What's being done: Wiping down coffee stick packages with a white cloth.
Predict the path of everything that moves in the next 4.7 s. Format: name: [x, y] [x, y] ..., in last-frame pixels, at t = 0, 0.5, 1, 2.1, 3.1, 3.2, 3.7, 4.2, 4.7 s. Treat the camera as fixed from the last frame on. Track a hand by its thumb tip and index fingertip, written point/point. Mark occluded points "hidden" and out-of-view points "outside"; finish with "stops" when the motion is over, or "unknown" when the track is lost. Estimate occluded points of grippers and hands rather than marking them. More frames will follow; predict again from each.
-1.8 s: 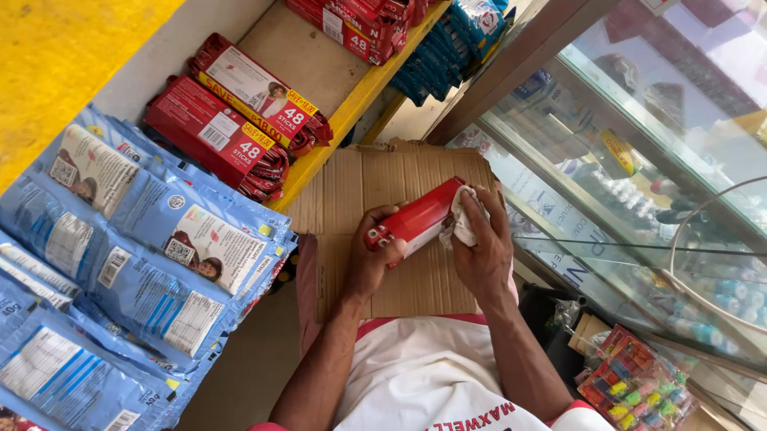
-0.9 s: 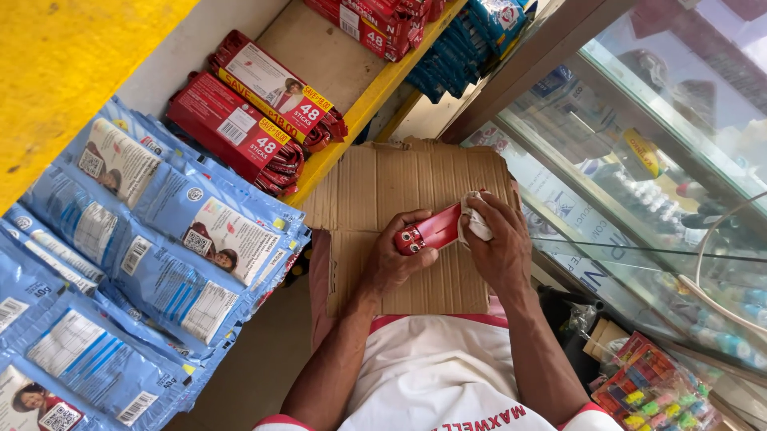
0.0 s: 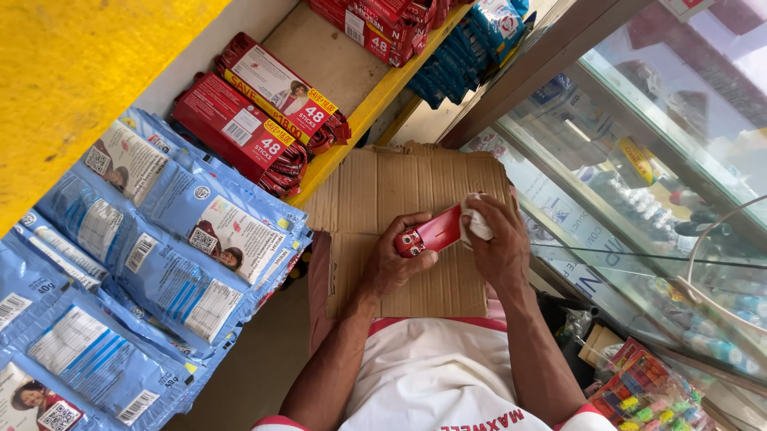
white cloth: [477, 220] [482, 224] [462, 211] [481, 216] [466, 220] [489, 214] [453, 226] [436, 243] [447, 232]
red Nescafe coffee stick pack: [439, 230] [437, 218] [436, 220] [446, 232] [446, 233] [449, 233] [443, 230] [456, 225] [448, 226]
left hand: [434, 258]/[427, 218] [433, 254]/[419, 211] [433, 248]/[416, 212] [437, 263]/[425, 214] [436, 266]/[419, 203] [438, 268]/[421, 202] [437, 265]/[421, 204] [438, 264]/[428, 212] [425, 238]/[427, 220]
right hand: [466, 220]/[473, 200] [483, 218]/[480, 205] [443, 238]/[454, 198] [471, 224]/[474, 197] [456, 231]/[457, 207] [476, 220]/[483, 197] [438, 240]/[442, 215] [426, 260]/[427, 231] [439, 244]/[445, 220]

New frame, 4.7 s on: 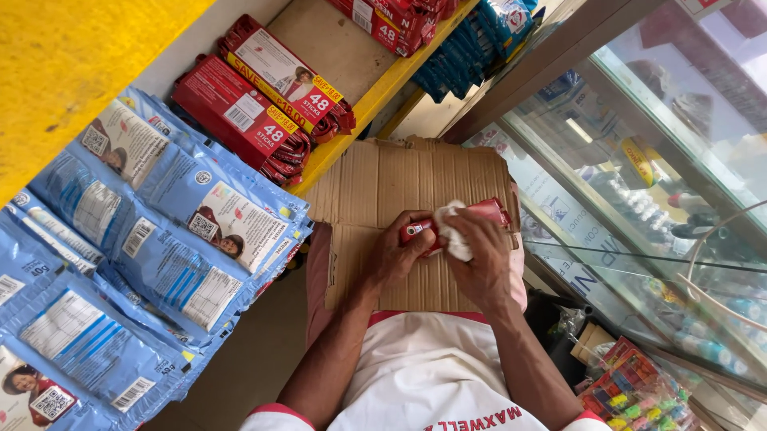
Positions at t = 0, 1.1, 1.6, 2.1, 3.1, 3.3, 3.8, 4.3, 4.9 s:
white cloth: [452, 230] [511, 223] [458, 232] [463, 220] [469, 208] [430, 232] [497, 205] [458, 208] [470, 202]
red Nescafe coffee stick pack: [453, 224] [450, 225] [450, 229] [443, 226] [438, 218] [439, 211] [456, 230] [432, 221] [432, 221]
left hand: [430, 235]/[431, 218] [427, 237]/[430, 219] [416, 232]/[432, 208] [408, 223]/[423, 206] [403, 220]/[421, 209] [394, 217]/[413, 210] [430, 259]/[439, 211] [419, 233]/[435, 215] [421, 236]/[436, 218]
right hand: [443, 242]/[451, 217] [506, 221]/[516, 205] [443, 243]/[454, 221] [447, 234]/[458, 209] [458, 219]/[466, 196] [422, 251]/[421, 224] [489, 212]/[496, 189] [452, 221]/[456, 196] [461, 216]/[470, 186]

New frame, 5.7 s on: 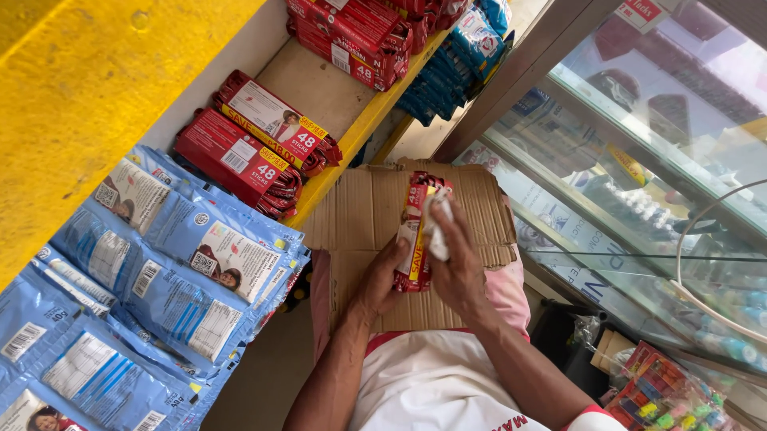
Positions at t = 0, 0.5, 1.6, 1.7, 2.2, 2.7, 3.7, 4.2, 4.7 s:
white cloth: [437, 225] [447, 219] [425, 247] [444, 227] [434, 237] [414, 257] [438, 237] [448, 224] [443, 239]
red Nescafe coffee stick pack: [418, 232] [421, 237] [409, 234] [419, 244] [413, 242] [404, 235] [410, 245] [426, 252] [419, 245]
left hand: [402, 239]/[425, 227] [409, 244]/[428, 229] [397, 236]/[418, 227] [409, 242]/[430, 234] [395, 236]/[423, 230] [386, 234]/[418, 234] [389, 239]/[417, 233] [402, 240]/[428, 233] [411, 246]/[418, 221]
right hand: [430, 242]/[434, 208] [435, 232]/[443, 204] [421, 257]/[425, 225] [441, 236]/[448, 205] [431, 247]/[436, 214] [405, 278]/[408, 242] [434, 241]/[431, 218] [439, 228]/[442, 200] [433, 246]/[445, 216]

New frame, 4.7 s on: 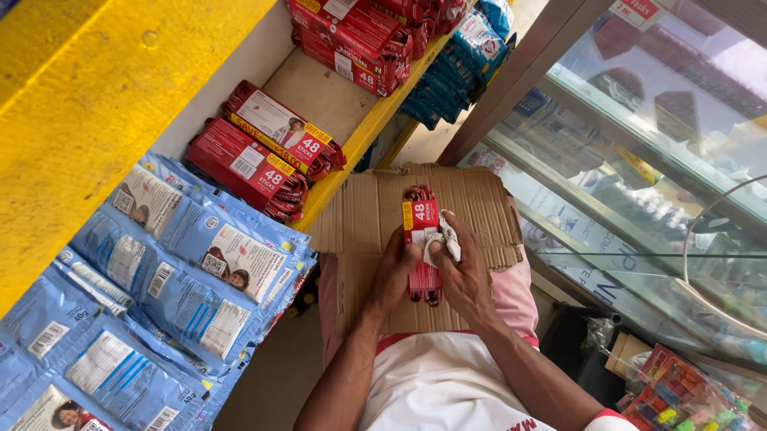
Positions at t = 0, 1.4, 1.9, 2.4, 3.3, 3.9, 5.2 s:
white cloth: [446, 239] [451, 237] [451, 237] [475, 220] [449, 250] [443, 273] [447, 278]
red Nescafe coffee stick pack: [422, 245] [419, 247] [417, 247] [431, 261] [427, 255] stops
left hand: [413, 246]/[421, 222] [399, 239]/[422, 229] [397, 237]/[421, 236] [414, 240]/[439, 243] [408, 239]/[431, 242] stops
right hand: [436, 246]/[447, 216] [440, 240]/[437, 222] [439, 243]/[451, 216] [465, 221]/[470, 200] [435, 259]/[441, 236] [432, 289]/[431, 266] [432, 290]/[439, 268]

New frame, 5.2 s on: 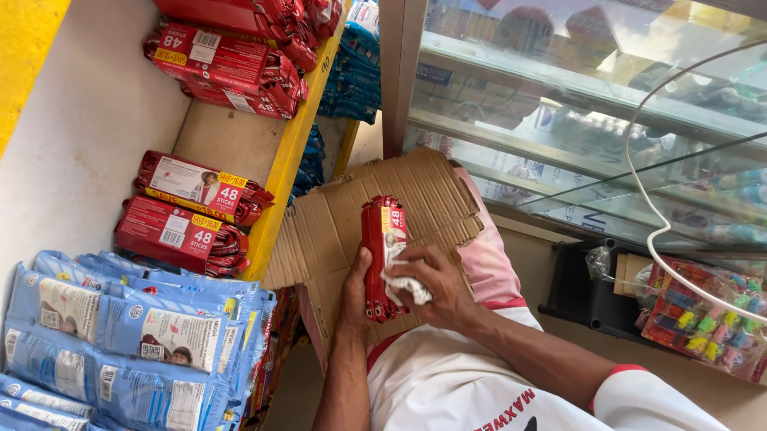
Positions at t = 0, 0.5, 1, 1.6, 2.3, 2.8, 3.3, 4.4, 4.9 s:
white cloth: [404, 278] [415, 239] [416, 239] [412, 242] [418, 263] [411, 250] [420, 247] [412, 295] [422, 303]
red Nescafe coffee stick pack: [385, 257] [389, 261] [391, 264] [383, 257] [384, 258] [378, 256] [389, 257] [366, 258] [365, 240]
left hand: [362, 252]/[388, 244] [362, 253]/[389, 239] [365, 257]/[386, 238] [368, 258]/[380, 234] [367, 253]/[388, 238] [365, 261]/[380, 241] [378, 259]/[390, 237] [345, 256]/[374, 245] [381, 257]/[342, 226]
right hand: [395, 294]/[392, 271] [408, 247]/[404, 221] [405, 244]/[397, 220] [404, 248]/[403, 219] [410, 261]/[402, 247] [398, 255]/[393, 234] [409, 251]/[402, 234] [399, 301]/[388, 278] [405, 280]/[400, 248]

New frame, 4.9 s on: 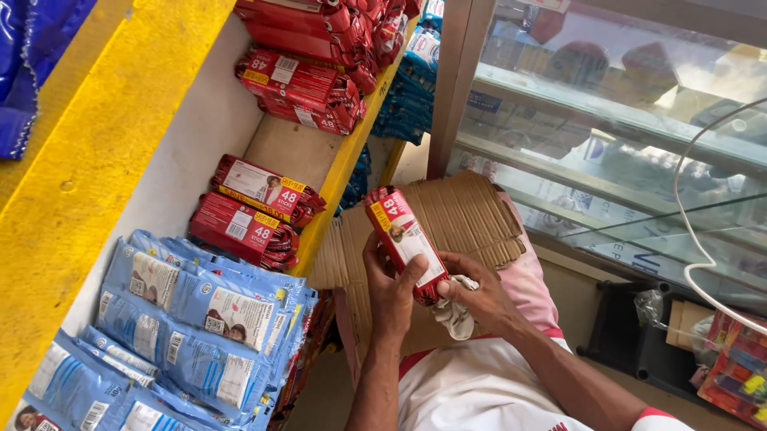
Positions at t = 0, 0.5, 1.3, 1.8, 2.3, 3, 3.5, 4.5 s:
white cloth: [455, 311] [459, 304] [452, 291] [439, 284] [425, 279] [320, 253] [277, 261] [332, 127]
red Nescafe coffee stick pack: [406, 244] [416, 237] [399, 238] [375, 237] [359, 233] [258, 221] [227, 231] [228, 232]
left hand: [421, 260]/[386, 229] [421, 263]/[391, 231] [402, 264]/[404, 232] [369, 260]/[381, 228] [373, 268]/[363, 228] [299, 289]/[313, 252] [375, 287]/[373, 277] [378, 281]/[382, 269]
right hand: [441, 286]/[438, 256] [450, 284]/[444, 251] [424, 310]/[441, 247] [411, 304]/[418, 247] [393, 289]/[410, 232] [291, 265]/[292, 212] [259, 281]/[246, 222] [310, 134]/[325, 82]

